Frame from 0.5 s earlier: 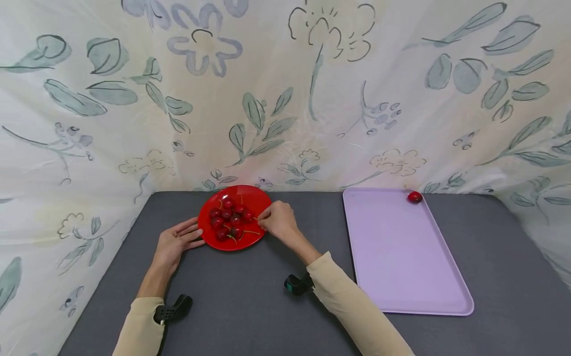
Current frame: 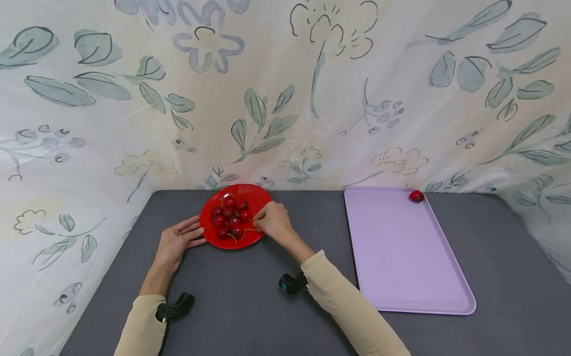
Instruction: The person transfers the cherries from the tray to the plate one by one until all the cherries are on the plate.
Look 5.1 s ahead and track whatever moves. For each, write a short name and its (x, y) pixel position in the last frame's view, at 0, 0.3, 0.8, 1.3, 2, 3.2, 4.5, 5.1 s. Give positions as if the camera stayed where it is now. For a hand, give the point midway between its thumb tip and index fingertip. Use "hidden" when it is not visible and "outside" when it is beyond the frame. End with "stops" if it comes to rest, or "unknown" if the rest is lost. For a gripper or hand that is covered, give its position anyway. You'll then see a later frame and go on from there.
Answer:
red cherry with stem: (417, 196) (417, 196) (417, 196) (417, 196) hidden (419, 199) (365, 187) (318, 199)
right hand: (255, 222) (259, 218) (292, 193) (350, 183) (408, 185) (430, 188) (381, 177) (333, 190)

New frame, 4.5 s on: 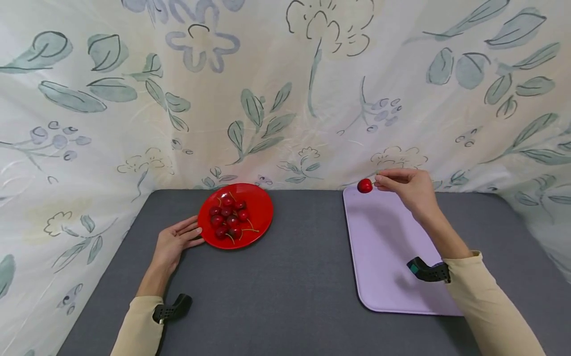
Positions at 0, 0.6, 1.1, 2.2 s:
red cherry with stem: (364, 186) (317, 198) (267, 218) (247, 226)
right hand: (380, 175) (332, 189) (282, 210) (263, 215)

